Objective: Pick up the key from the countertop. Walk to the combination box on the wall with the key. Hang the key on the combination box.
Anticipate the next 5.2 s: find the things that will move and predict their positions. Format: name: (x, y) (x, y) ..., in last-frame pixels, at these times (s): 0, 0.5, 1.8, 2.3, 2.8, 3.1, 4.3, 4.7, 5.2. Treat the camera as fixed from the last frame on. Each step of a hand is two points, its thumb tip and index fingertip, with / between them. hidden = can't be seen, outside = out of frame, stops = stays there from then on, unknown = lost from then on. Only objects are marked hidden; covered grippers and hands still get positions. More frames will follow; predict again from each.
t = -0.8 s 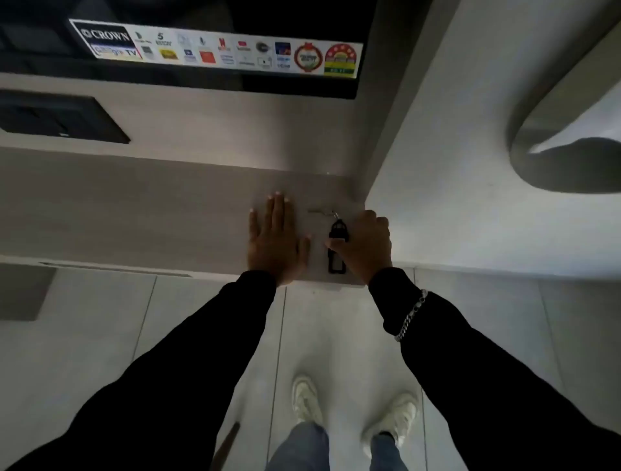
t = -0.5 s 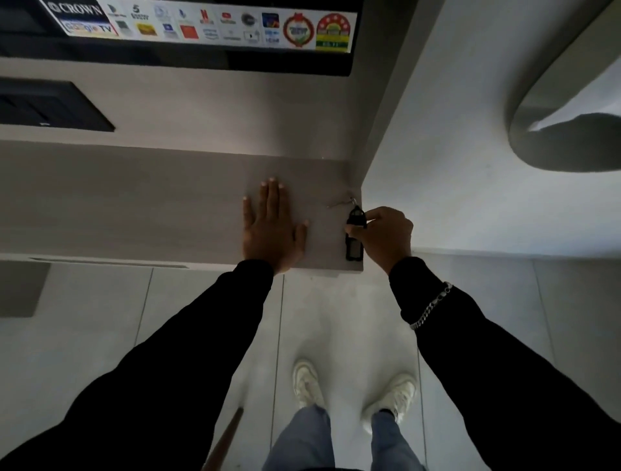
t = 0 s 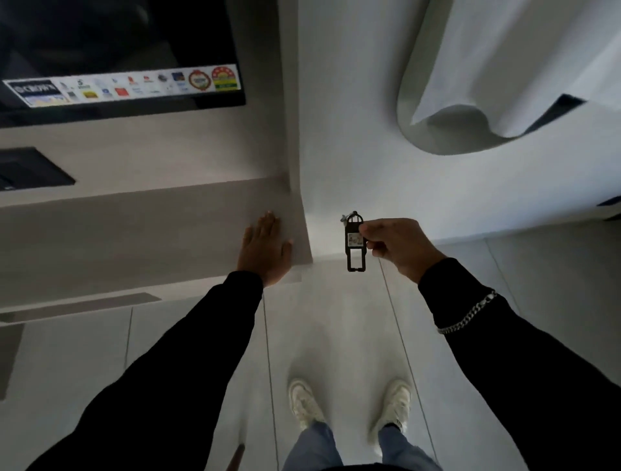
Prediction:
key with black tag: (354, 239) (606, 286) outside outside outside outside outside outside outside
left hand: (288, 240)/(277, 218) (548, 238)/(528, 202) outside outside outside outside outside outside outside
right hand: (361, 231)/(358, 231) outside/(616, 273) outside outside outside outside outside outside outside

